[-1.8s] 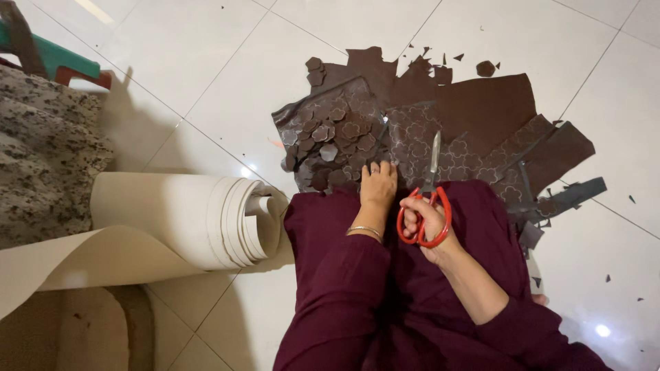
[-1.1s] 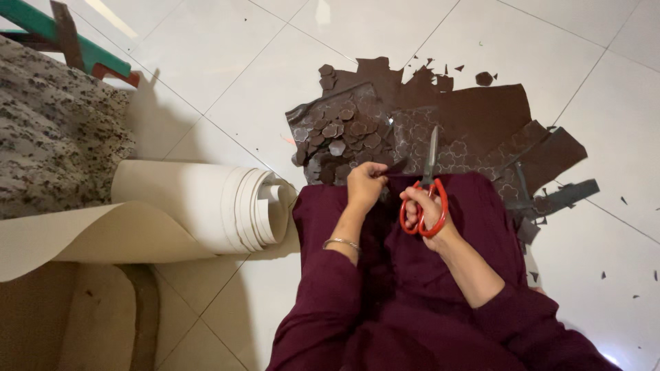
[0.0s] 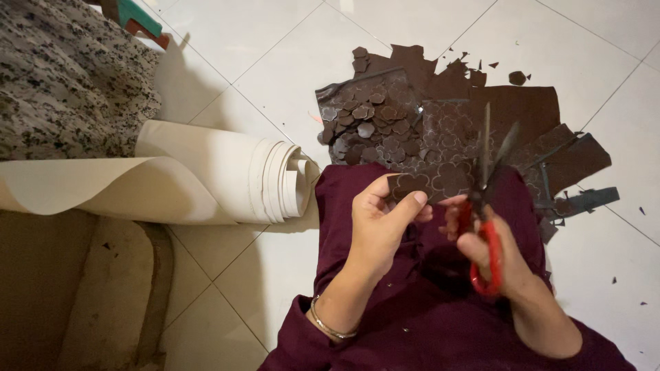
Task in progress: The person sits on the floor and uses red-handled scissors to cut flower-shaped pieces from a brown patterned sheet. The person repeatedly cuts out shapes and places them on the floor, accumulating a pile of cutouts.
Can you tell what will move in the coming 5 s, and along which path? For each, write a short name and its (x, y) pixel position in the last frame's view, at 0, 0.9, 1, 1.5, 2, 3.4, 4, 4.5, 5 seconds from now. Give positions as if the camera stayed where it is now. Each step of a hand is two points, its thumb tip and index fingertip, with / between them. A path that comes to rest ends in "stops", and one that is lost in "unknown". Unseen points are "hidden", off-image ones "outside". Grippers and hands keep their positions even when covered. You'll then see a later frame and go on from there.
red-handled scissors: (481, 209) (459, 249) (459, 249) (463, 252) (462, 252) (464, 248) (465, 246) (471, 247) (474, 248)
small brown flower-patterned piece: (428, 182) (434, 188) (434, 189) (436, 194) (437, 196) (438, 194) stops
left hand: (421, 195)/(422, 186) (427, 199)/(421, 178) (429, 201)/(420, 174) (433, 206)/(420, 175) (435, 206)/(422, 181) (439, 206)/(427, 184) (443, 200)/(429, 188) (445, 199)/(433, 178) (450, 201)/(436, 177)
right hand: (468, 238)/(450, 215) (472, 288)/(421, 244) (476, 286)/(422, 247) (495, 294)/(432, 262) (500, 292)/(434, 264) (502, 284)/(435, 264) (502, 280)/(431, 259) (511, 280)/(446, 273) (516, 281)/(457, 278)

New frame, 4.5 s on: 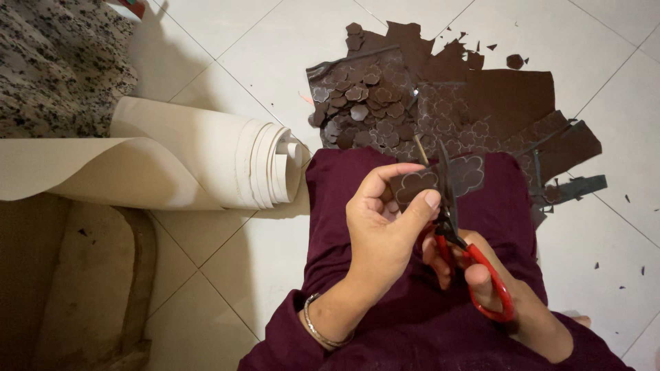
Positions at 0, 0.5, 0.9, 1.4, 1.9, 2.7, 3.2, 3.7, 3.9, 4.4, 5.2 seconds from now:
red-handled scissors: (456, 237) (459, 238) (463, 239) (468, 236) (481, 235) (486, 237) (484, 236) (485, 232) (490, 228) (488, 238) (494, 242)
small brown flower-patterned piece: (427, 182) (428, 182) (429, 183) (421, 184) (438, 188) (439, 185) (439, 183) (432, 187) (435, 186) (447, 192) (442, 192)
left hand: (433, 192)/(422, 170) (437, 194)/(425, 170) (439, 197)/(429, 170) (439, 194)/(430, 169) (451, 205)/(440, 170) (448, 205)/(434, 169) (448, 201)/(435, 168) (444, 202)/(437, 176) (446, 199)/(445, 184) (457, 205)/(452, 204) (458, 201)/(447, 210)
right hand: (492, 271)/(431, 261) (496, 272)/(441, 266) (503, 274)/(456, 272) (497, 269)/(450, 261) (511, 278)/(448, 248) (532, 280)/(470, 264) (532, 278)/(467, 265) (528, 275)/(453, 248) (536, 281)/(441, 229) (534, 288)/(447, 245) (553, 293)/(464, 259)

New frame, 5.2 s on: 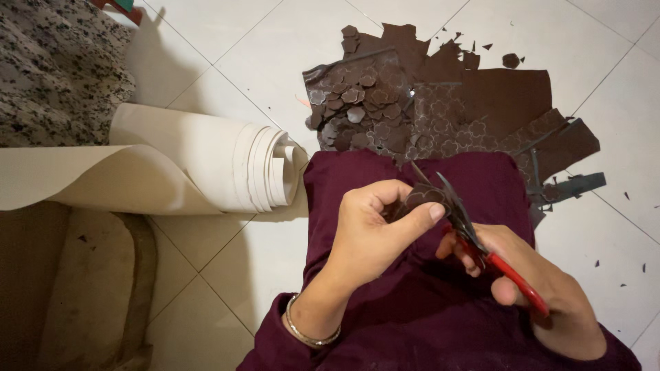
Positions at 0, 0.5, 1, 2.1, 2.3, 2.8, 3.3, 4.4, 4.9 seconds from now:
red-handled scissors: (474, 243) (467, 240) (472, 220) (473, 201) (448, 222) (448, 231) (450, 232) (456, 220) (455, 228)
small brown flower-patterned piece: (423, 199) (423, 196) (417, 185) (406, 176) (409, 175) (415, 182) (419, 185) (415, 176) (415, 179)
left hand: (436, 207)/(428, 215) (437, 203)/(431, 209) (430, 192)/(426, 190) (406, 184)/(397, 172) (410, 183)/(394, 171) (416, 188)/(397, 178) (421, 193)/(401, 182) (417, 186)/(399, 175) (419, 190)/(416, 178)
right hand: (520, 289)/(450, 259) (511, 280)/(462, 269) (498, 262)/(442, 239) (461, 232)/(428, 197) (443, 254)/(413, 215) (445, 261)/(414, 229) (459, 262)/(422, 243) (467, 235)/(450, 253) (464, 257)/(427, 235)

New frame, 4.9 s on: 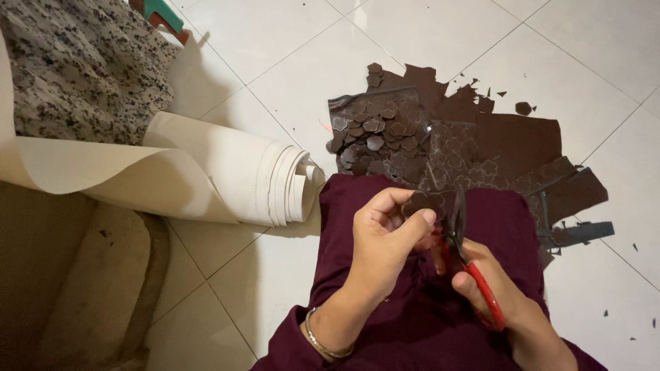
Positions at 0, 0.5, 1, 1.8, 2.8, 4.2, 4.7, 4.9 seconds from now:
red-handled scissors: (458, 254) (458, 255) (457, 254) (463, 254) (467, 216) (513, 170) (499, 173) (499, 163)
small brown flower-patterned piece: (425, 204) (426, 208) (428, 208) (424, 208) (348, 151) hidden hidden hidden
left hand: (428, 214)/(426, 204) (435, 218)/(432, 206) (432, 217)/(432, 205) (428, 218)/(429, 202) (362, 155)/(339, 142) (404, 199)/(397, 197) (404, 196)/(400, 195) (403, 195)/(402, 193)
right hand: (465, 278)/(431, 259) (471, 280)/(432, 264) (475, 276)/(438, 274) (482, 277)/(457, 283) (488, 197)/(460, 230) (499, 170)/(515, 174) (496, 178)/(501, 172) (498, 167)/(505, 160)

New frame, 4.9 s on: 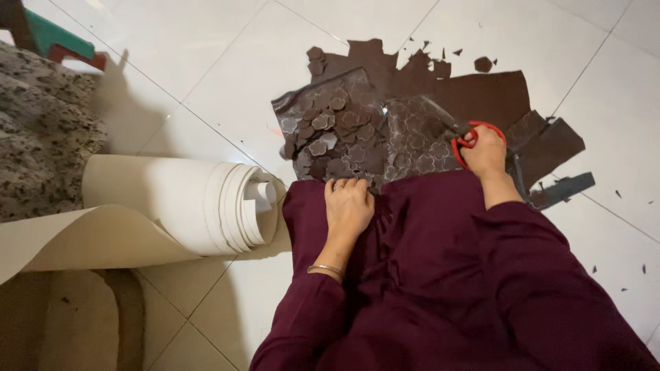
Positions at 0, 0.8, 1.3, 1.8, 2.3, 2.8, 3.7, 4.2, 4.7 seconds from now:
red-handled scissors: (461, 135) (509, 142) (477, 152) (536, 137) (534, 158) (439, 268) (467, 297) (470, 300) (477, 295)
large brown flower-patterned sheet: (461, 153) (412, 215) (328, 193) (366, 228) (259, 198) (252, 198) (307, 285) (301, 301) (296, 309)
left hand: (366, 190)/(365, 188) (395, 196)/(375, 143) (352, 187)/(355, 173) (331, 243)/(350, 222) (315, 208)/(327, 192) (328, 218)/(325, 201) (397, 267)/(395, 267) (400, 282)/(396, 272) (401, 287)/(397, 264)
right hand: (460, 140)/(466, 131) (477, 166)/(488, 151) (443, 179)/(451, 165) (506, 158)/(513, 136) (502, 167)/(496, 153) (432, 306)/(420, 272) (503, 348)/(447, 294) (516, 348)/(451, 305) (534, 343)/(468, 310)

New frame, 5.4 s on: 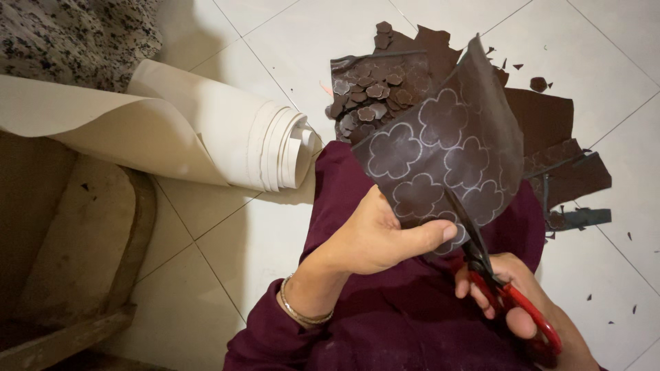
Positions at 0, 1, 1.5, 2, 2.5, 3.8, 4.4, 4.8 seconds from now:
large brown flower-patterned sheet: (447, 150) (456, 164) (460, 168) (462, 173) (466, 177) (479, 186) (483, 195) (483, 197)
left hand: (449, 233)/(447, 221) (455, 243)/(451, 234) (454, 250)/(458, 228) (454, 255)/(458, 231) (451, 260)/(459, 232) (457, 267)/(465, 249) (451, 276)/(466, 253) (451, 276)/(469, 251)
right hand: (539, 317)/(465, 287) (528, 313)/(453, 288) (529, 318)/(451, 286) (532, 317)/(454, 289) (522, 311)/(448, 282) (513, 311)/(455, 292) (474, 292)/(447, 286) (500, 304)/(451, 292)

